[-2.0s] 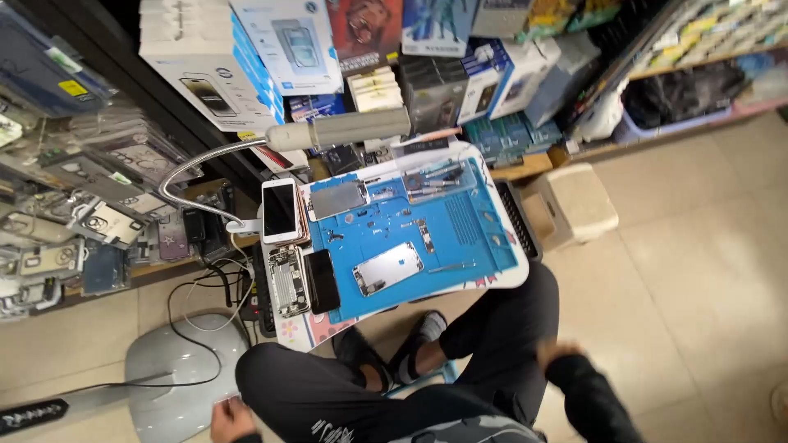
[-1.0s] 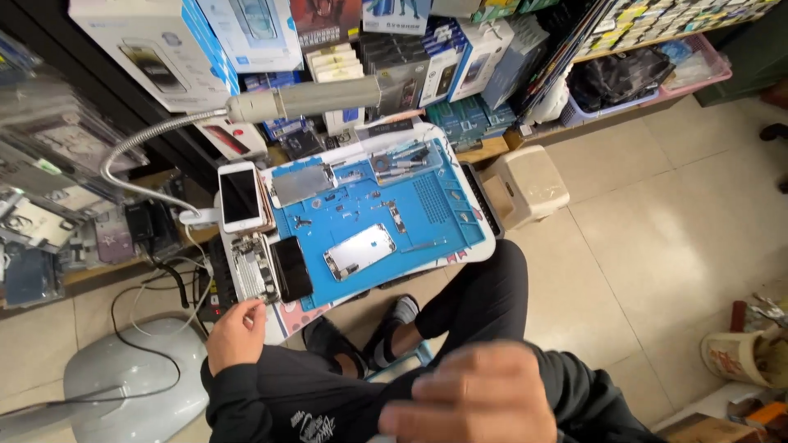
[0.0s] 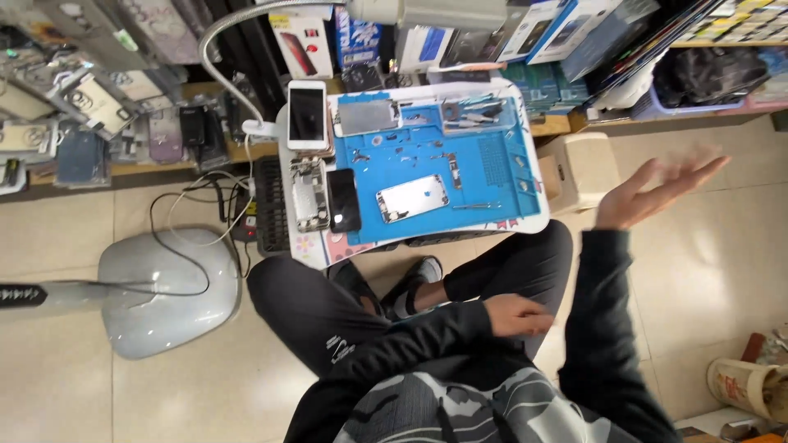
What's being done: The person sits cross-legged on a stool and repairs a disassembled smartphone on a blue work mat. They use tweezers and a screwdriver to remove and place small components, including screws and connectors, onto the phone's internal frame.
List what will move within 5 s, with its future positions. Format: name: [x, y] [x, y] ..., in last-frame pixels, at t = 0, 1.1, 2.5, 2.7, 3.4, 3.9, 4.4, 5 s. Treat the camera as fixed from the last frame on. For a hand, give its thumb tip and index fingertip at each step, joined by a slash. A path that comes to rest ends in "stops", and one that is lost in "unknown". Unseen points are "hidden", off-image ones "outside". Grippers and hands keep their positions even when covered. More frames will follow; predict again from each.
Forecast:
metal tweezers: [475, 206] [475, 206] [475, 206] [475, 206] [475, 207] [499, 188] [460, 214] [455, 216]
left hand: [553, 320]/[539, 334] [434, 270]/[433, 271] [401, 215]/[394, 215] [402, 214]/[398, 211] [406, 206]/[398, 211] [420, 214]/[418, 203] [424, 210]/[427, 206] [423, 211]/[426, 206]
right hand: [656, 159]/[720, 160] [558, 240]/[598, 218] [589, 181]/[647, 174] [584, 180]/[639, 168] [476, 207]/[475, 200] [508, 189]/[503, 182] [465, 209]/[464, 210] [455, 209]/[455, 207]

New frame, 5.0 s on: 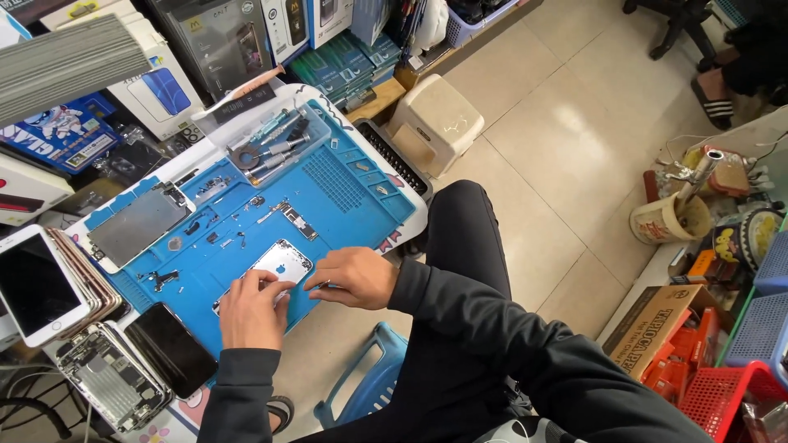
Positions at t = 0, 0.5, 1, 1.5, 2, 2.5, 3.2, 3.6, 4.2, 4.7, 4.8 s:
silver phone rear housing: [265, 279] [268, 280] [265, 282] [265, 282] [252, 288] [258, 285] [251, 273] stops
metal tweezers: [323, 287] [296, 189] [228, 175] [228, 179] [249, 199] [297, 248] [275, 268] [274, 269] [276, 270] [271, 258] [271, 258]
left hand: [288, 294]/[289, 287] [280, 305]/[263, 279] [278, 304]/[256, 274] [277, 304]/[257, 273] [239, 279]/[222, 264] [262, 319]/[232, 264] [246, 301]/[236, 277] [245, 304]/[230, 276] [240, 303]/[231, 289] stops
right hand: [308, 295]/[308, 290] [269, 210]/[273, 212] [203, 193]/[209, 192] [203, 194]/[211, 195] [224, 215]/[221, 217] [274, 258]/[273, 263] [254, 289]/[253, 286] [255, 286]/[253, 282] [257, 289]/[255, 286] [251, 277]/[264, 277] [249, 276]/[265, 275]

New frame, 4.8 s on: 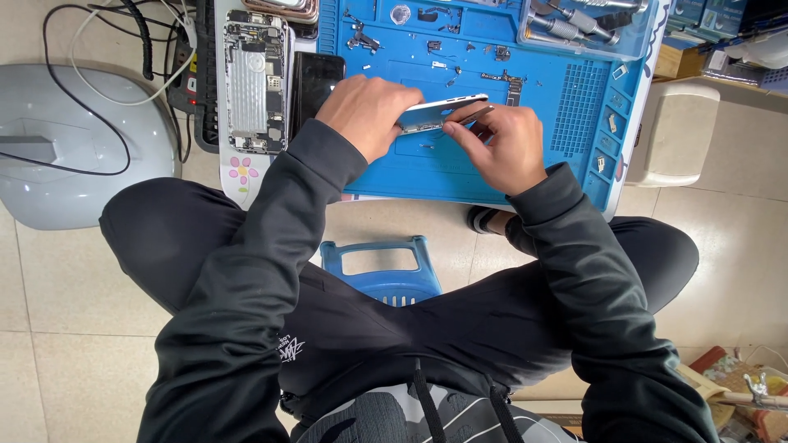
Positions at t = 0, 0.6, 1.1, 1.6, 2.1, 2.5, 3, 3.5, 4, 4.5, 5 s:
silver phone rear housing: [432, 114] [428, 107] [428, 109] [445, 116] stops
metal tweezers: [463, 122] [457, 138] [457, 141] [496, 123] [501, 135] [502, 137] [505, 135] [486, 135] [485, 142] [476, 141] [472, 141]
left hand: [399, 126]/[407, 111] [393, 113]/[413, 84] [399, 126]/[415, 89] [422, 116]/[453, 94] [445, 144]/[445, 131] [441, 132]/[439, 136] [435, 130]/[435, 133] [431, 130]/[431, 132] [428, 128]/[428, 131] [429, 130]/[424, 136] [431, 134]/[423, 137]
right hand: [448, 124]/[456, 136] [440, 139]/[440, 139] [439, 143]/[440, 144] [478, 120]/[473, 124] [479, 128]/[474, 134] [476, 133]/[474, 135] [479, 130]/[476, 132] [464, 131]/[462, 133] [463, 138]/[462, 138] [456, 138]/[455, 138] [450, 139]/[457, 140]

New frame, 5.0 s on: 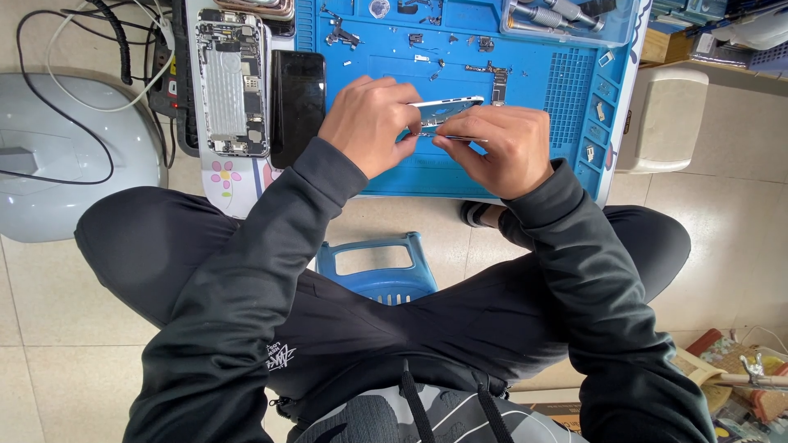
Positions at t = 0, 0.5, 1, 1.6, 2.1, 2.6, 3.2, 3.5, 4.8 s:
metal tweezers: [456, 137] [453, 133] [435, 127] [434, 124] [439, 120] [439, 123] [439, 122] [437, 122] [528, 2]
left hand: [416, 130]/[407, 134] [404, 108]/[410, 115] [394, 107]/[398, 115] [390, 106]/[391, 126] [393, 112]/[403, 119] [394, 117]/[406, 118] [390, 119]/[404, 119] [392, 119]/[405, 119] [445, 126]/[453, 100]
right hand: [434, 135]/[441, 136] [432, 133]/[438, 134] [414, 127]/[418, 123] [416, 125]/[419, 119] [423, 121]/[425, 119] [420, 124]/[419, 121] [420, 123]/[421, 118] [421, 123]/[425, 119] outside/[504, 7]

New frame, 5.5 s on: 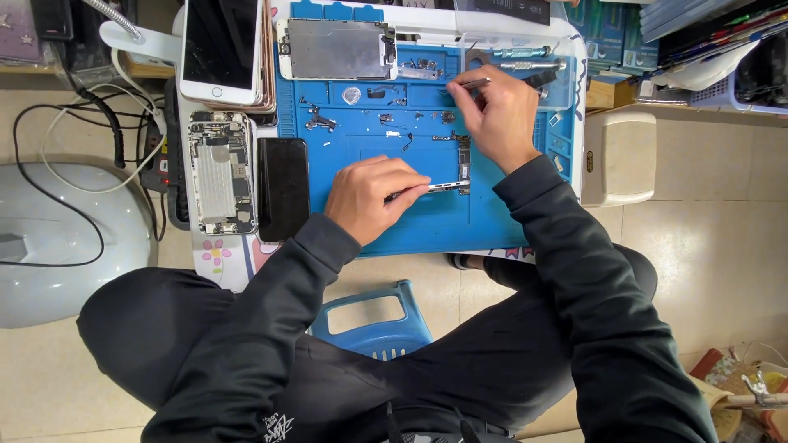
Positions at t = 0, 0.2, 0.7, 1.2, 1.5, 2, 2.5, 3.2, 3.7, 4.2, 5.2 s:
metal tweezers: [469, 84] [467, 84] [463, 88] [466, 87] [464, 89] [461, 90] [465, 90] [482, 190] [484, 182] [517, 171] [483, 197]
right hand: [451, 82]/[454, 85] [451, 82]/[452, 85] [448, 84]/[451, 88] [455, 83]/[455, 85] [451, 87]/[452, 88] [449, 89]/[451, 90] [453, 86]/[453, 90] [468, 181]/[463, 182] [461, 177]/[453, 181] [500, 166]/[490, 170] [456, 189]/[454, 186]

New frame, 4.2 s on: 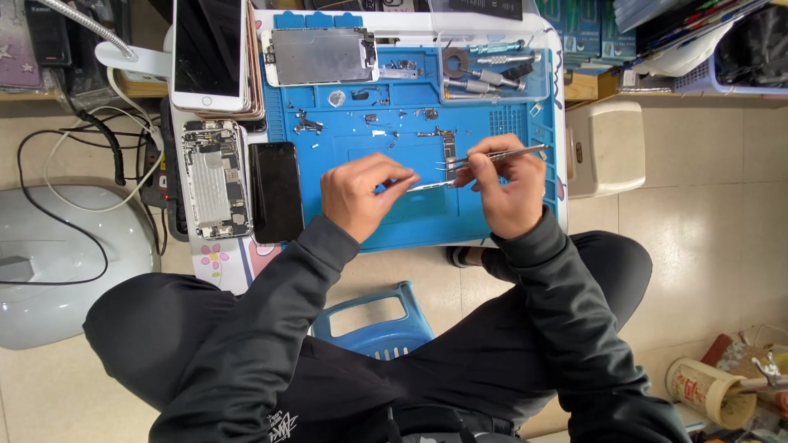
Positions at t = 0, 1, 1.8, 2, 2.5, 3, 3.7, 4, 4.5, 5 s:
metal tweezers: [495, 156] [465, 184] [455, 182] [453, 184] [457, 180] [463, 210] [441, 198] [436, 199] stops
left hand: [411, 174]/[412, 176] [410, 174]/[416, 174] [409, 173]/[415, 174] [409, 175]/[415, 175] [406, 172]/[415, 170] [402, 163]/[408, 168] [390, 200]/[400, 170] [386, 196]/[391, 174] [389, 194]/[385, 183] [388, 193]/[385, 183]
right hand: [477, 153]/[470, 158] [439, 178]/[437, 176] [433, 175]/[433, 174] [430, 176]/[430, 175] [433, 175]/[431, 176] [450, 204]/[446, 207] [423, 192]/[418, 193] [420, 193]/[416, 194] stops

